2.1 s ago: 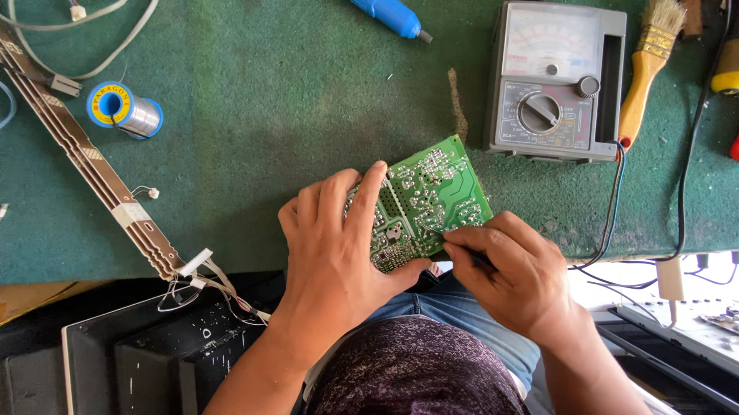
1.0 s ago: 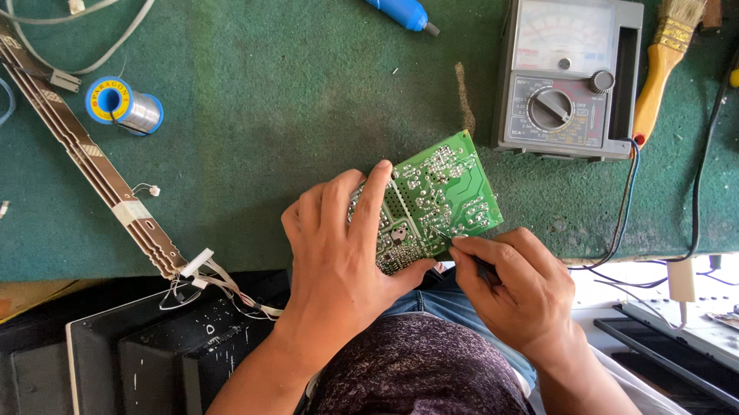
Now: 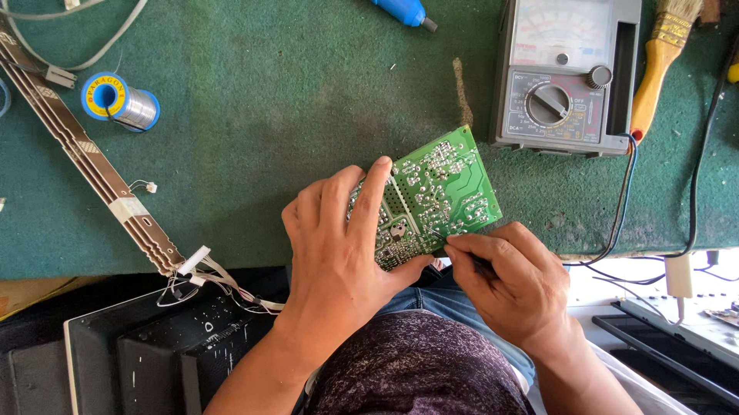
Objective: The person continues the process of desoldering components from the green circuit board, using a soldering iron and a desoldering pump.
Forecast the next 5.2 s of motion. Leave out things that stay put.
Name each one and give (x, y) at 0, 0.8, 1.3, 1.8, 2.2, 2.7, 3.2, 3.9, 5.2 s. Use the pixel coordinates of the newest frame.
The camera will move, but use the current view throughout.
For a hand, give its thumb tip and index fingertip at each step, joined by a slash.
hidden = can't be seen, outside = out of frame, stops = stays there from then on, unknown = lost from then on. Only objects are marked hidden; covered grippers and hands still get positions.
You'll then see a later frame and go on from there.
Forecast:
green circuit board: (425, 198) (424, 198) (424, 199) (423, 199) (424, 195) (424, 197) (427, 197) (406, 211) (406, 211)
black tweezers: (479, 263) (481, 258) (477, 258) (475, 262) (479, 253) (487, 250) (503, 242) (670, 159) (670, 159)
left hand: (435, 264)/(384, 170) (433, 264)/(383, 171) (434, 264)/(383, 170) (433, 264)/(385, 171) (428, 264)/(385, 168) (431, 265)/(384, 170) (431, 262)/(385, 167) (331, 203)/(321, 146) (241, 149)/(234, 124)
right hand: (456, 250)/(455, 244) (461, 248)/(462, 243) (457, 244)/(458, 240) (461, 250)/(457, 245) (458, 250)/(463, 241) (464, 243)/(474, 238) (496, 244)/(504, 227) outside unknown

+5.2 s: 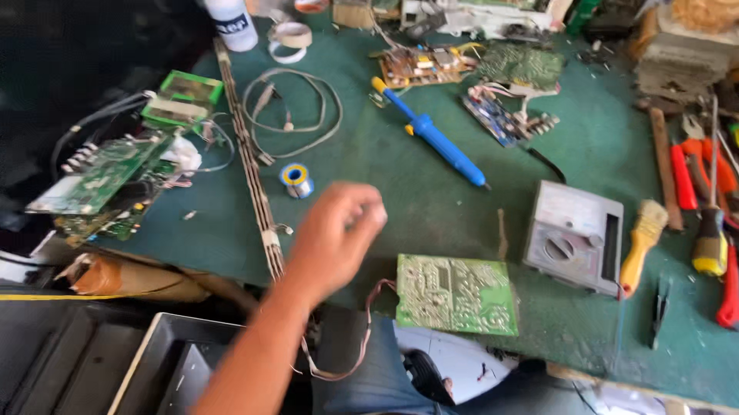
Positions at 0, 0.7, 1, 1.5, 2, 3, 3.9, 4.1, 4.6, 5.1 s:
blue and yellow desoldering pump: (428, 130) (419, 97) (314, 136) (397, 382) (437, 407) outside (311, 211) (318, 208) (388, 268) outside
orange soldering iron: hidden (628, 384) (603, 379) outside outside outside (580, 353) (547, 350) (625, 368) (534, 410)
left hand: (382, 213)/(378, 202) (423, 110)/(408, 115) (302, 135)/(341, 133) (406, 411)/(399, 393) outside/(444, 401) outside/(458, 398) (259, 185)/(308, 180) (273, 186)/(321, 183) (388, 323)/(400, 297) outside

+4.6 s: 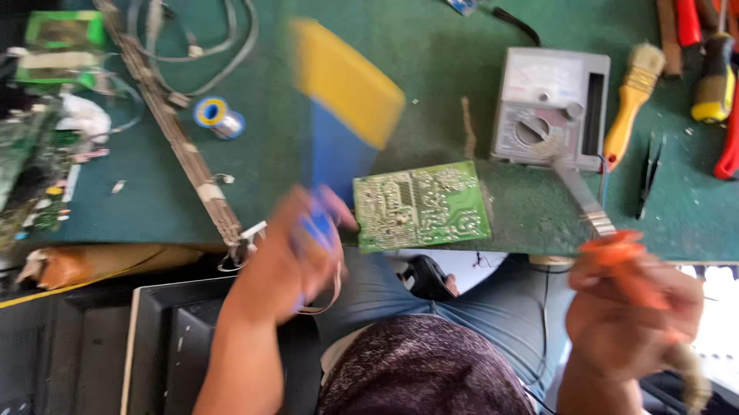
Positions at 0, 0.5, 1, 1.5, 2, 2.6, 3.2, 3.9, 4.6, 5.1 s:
green circuit board: (420, 205) (420, 205) (420, 205) (413, 215) (417, 230) (427, 231) stops
blue and yellow desoldering pump: (323, 202) (452, 342) (360, 230) (322, 227) (353, 266) (357, 249) (357, 246) (355, 246) (263, 213) (374, 140)
orange soldering iron: (615, 254) (511, 319) (617, 246) (508, 170) (554, 252) (522, 278) (516, 276) (513, 269) stops
left hand: (329, 267)/(350, 231) outside/(451, 331) (384, 275)/(369, 234) (353, 256)/(345, 226) (382, 298)/(373, 272) (389, 280)/(369, 234) (392, 277)/(376, 229) (391, 276)/(374, 228) (245, 255)/(287, 196) (384, 184)/(394, 118)
right hand: (663, 333)/(647, 285) (595, 400)/(547, 356) (664, 297)/(648, 268) (535, 197)/(515, 181) (575, 284)/(578, 265) (538, 297)/(540, 285) (528, 293)/(533, 281) (521, 292)/(526, 274) stops

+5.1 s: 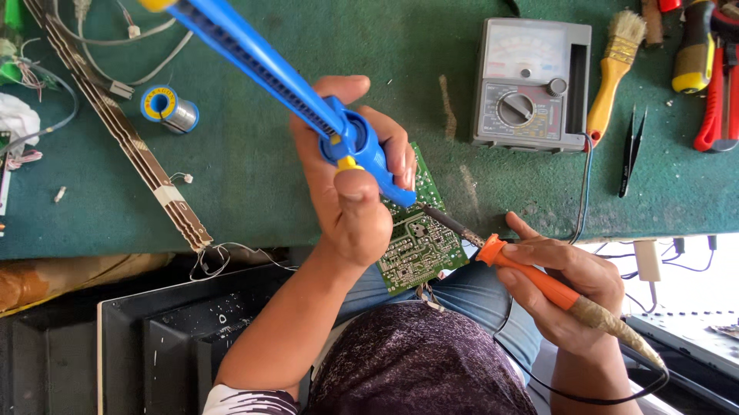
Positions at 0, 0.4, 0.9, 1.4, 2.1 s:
blue and yellow desoldering pump: (341, 133) (354, 133) (372, 142) (286, 144) (473, 349)
orange soldering iron: (500, 255) (498, 254) (499, 255) (551, 254) (495, 338)
left hand: (355, 187)/(363, 103) (376, 186)/(380, 105) (404, 202)/(399, 117) (332, 211)/(328, 108) outside/(455, 336)
right hand: (506, 281)/(513, 260) (505, 281)/(513, 261) (505, 282)/(513, 260) (569, 279)/(565, 265) (537, 386)/(509, 343)

